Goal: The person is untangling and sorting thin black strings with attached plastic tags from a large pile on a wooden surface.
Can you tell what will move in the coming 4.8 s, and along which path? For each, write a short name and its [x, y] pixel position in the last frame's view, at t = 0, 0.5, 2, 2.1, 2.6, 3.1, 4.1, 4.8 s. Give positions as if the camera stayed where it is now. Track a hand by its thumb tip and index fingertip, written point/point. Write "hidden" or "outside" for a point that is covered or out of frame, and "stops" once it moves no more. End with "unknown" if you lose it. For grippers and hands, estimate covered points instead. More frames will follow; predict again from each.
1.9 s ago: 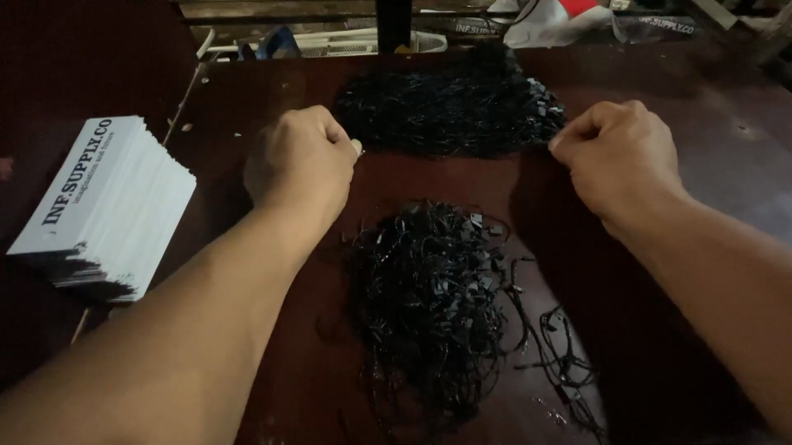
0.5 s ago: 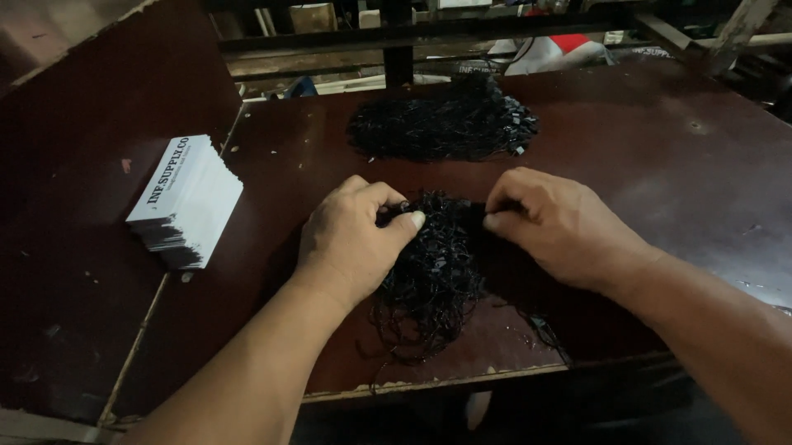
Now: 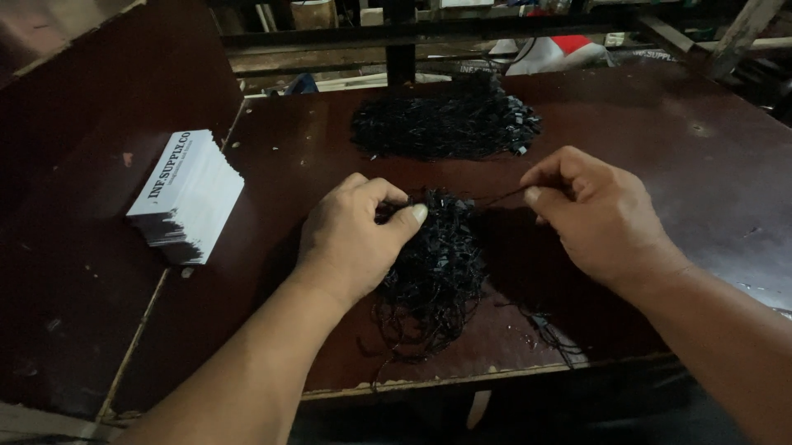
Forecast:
black string with plastic tag: [501, 198] [497, 154] [477, 155] [478, 161] [489, 191] [506, 174] [481, 173] [435, 157]
left hand: [421, 210]/[408, 212] [490, 164]/[481, 180] [416, 150]/[425, 161] [412, 157]/[422, 168] [403, 203]/[408, 205] [400, 191]/[395, 202] [370, 177]/[368, 191] [338, 153]/[335, 176]
right hand: [536, 194]/[528, 192] [501, 121]/[503, 134] [540, 160]/[533, 167] [547, 172]/[526, 169] [565, 179]/[557, 179] [608, 153]/[604, 153] [583, 166]/[575, 166] [531, 154]/[527, 162]

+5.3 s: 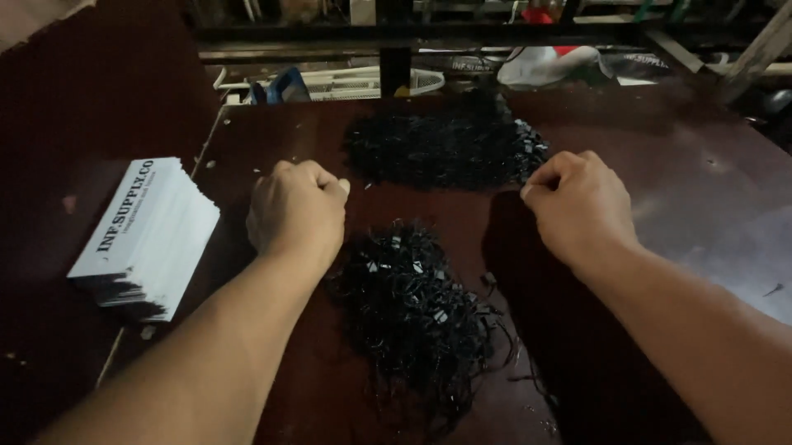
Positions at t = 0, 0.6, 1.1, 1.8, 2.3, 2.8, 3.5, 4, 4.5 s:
black string with plastic tag: hidden hidden hidden [482, 276] [503, 221] [534, 225] [511, 241] [515, 248] [454, 221]
left hand: [333, 185]/[339, 199] [348, 174]/[346, 196] [392, 253]/[373, 252] [375, 247]/[364, 263] [460, 242]/[434, 184] [448, 248]/[450, 276] [455, 246]/[454, 283] [384, 231]/[396, 244] [323, 208]/[336, 230]
right hand: [533, 192]/[534, 192] [536, 178]/[532, 183] [493, 278]/[485, 251] [497, 275]/[503, 277] [521, 225]/[506, 223] [588, 201]/[589, 189] [551, 223]/[534, 242] [592, 244]/[584, 264] [551, 219]/[553, 246]

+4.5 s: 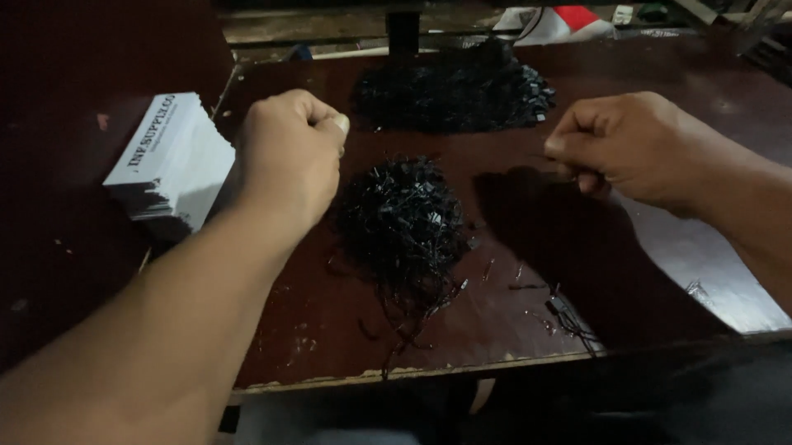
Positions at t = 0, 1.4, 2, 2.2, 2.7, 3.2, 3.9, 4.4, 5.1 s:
black string with plastic tag: [455, 141] [445, 122] hidden hidden hidden hidden hidden hidden hidden
black string with plastic tag: hidden hidden hidden hidden [465, 215] [478, 186] [498, 174] [501, 134] [490, 142]
left hand: [332, 126]/[344, 145] [338, 118]/[343, 128] [391, 191]/[378, 175] [384, 187]/[374, 175] [386, 184]/[374, 176] [385, 183]/[374, 176] [386, 185]/[375, 174] [494, 190]/[514, 180] [378, 140]/[368, 174]
right hand: [550, 142]/[552, 169] [542, 100]/[552, 115] [476, 211]/[484, 214] [476, 219]/[481, 214] [479, 215]/[488, 216] [499, 181]/[508, 197] [529, 169]/[522, 159] [508, 112]/[514, 109] [585, 129]/[587, 139]

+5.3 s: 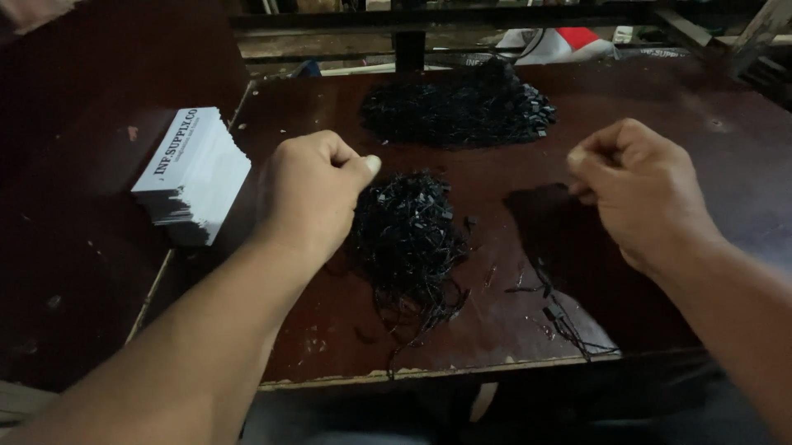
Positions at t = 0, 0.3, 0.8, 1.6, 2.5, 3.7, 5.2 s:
black string with plastic tag: [480, 162] [448, 157] [455, 145] hidden hidden hidden hidden
black string with plastic tag: hidden hidden hidden hidden [470, 223] [532, 148] [461, 152]
left hand: [373, 161]/[363, 187] [343, 156]/[353, 168] [364, 140]/[370, 150] [366, 149]/[362, 169] [404, 207]/[382, 192] [446, 162]/[442, 186] [367, 157]/[369, 171]
right hand: [573, 158]/[578, 158] [551, 155]/[548, 166] [541, 141]/[539, 145] [510, 173]/[509, 170] [481, 224]/[486, 221] [610, 145]/[610, 139] [564, 148]/[557, 159]

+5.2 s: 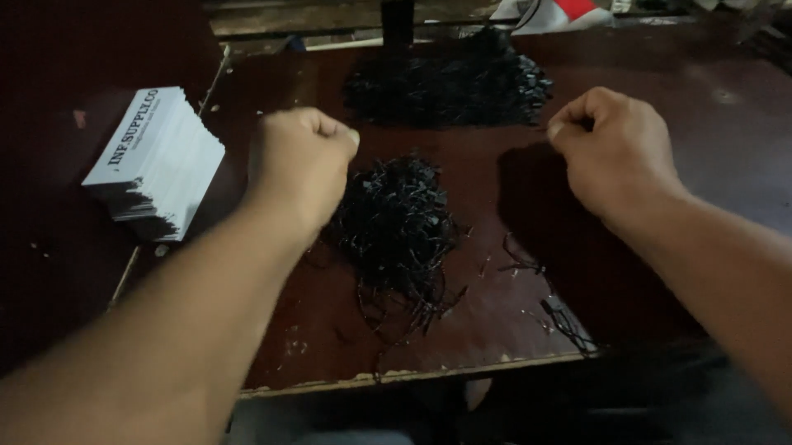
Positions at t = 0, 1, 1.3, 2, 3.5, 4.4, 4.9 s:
black string with plastic tag: hidden hidden hidden hidden [462, 215] [474, 195] [495, 119]
left hand: [351, 139]/[353, 154] [345, 112]/[353, 125] [344, 112]/[341, 119] [399, 187]/[377, 164] [395, 184]/[372, 168] [397, 182]/[377, 168] [517, 135]/[514, 128]
right hand: [563, 126]/[556, 139] [541, 115]/[541, 130] [554, 109]/[550, 121] [474, 219]/[469, 204] [475, 214]/[488, 216] [497, 183]/[485, 184] [508, 114]/[492, 113]

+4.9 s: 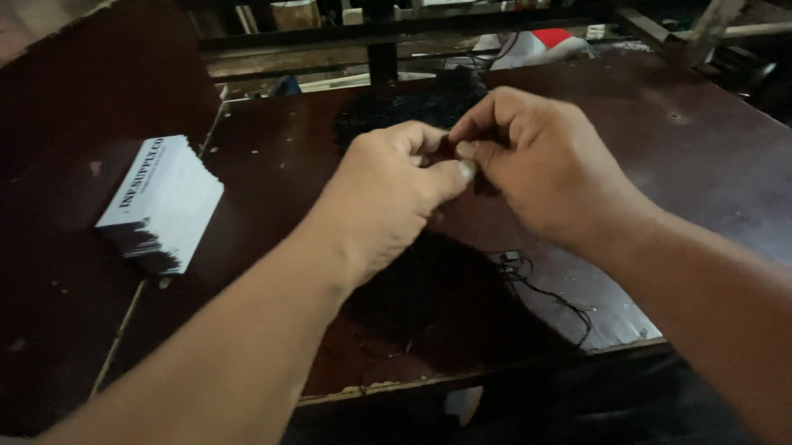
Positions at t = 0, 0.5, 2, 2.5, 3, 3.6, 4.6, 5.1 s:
black string with plastic tag: [458, 153] [491, 169] [423, 150] [420, 154] [427, 153] hidden hidden hidden
left hand: [475, 167]/[474, 161] [413, 200]/[412, 202] [335, 143]/[338, 156] [316, 158]/[333, 172] [340, 147]/[341, 152] [342, 159]/[340, 167] [363, 196]/[361, 198] [368, 199]/[362, 198]
right hand: [470, 148]/[456, 148] [553, 148]/[551, 151] [516, 150]/[514, 153] [509, 141]/[506, 154] [509, 134]/[516, 147] [452, 213]/[443, 191] [436, 244]/[406, 219] [440, 239]/[431, 215]

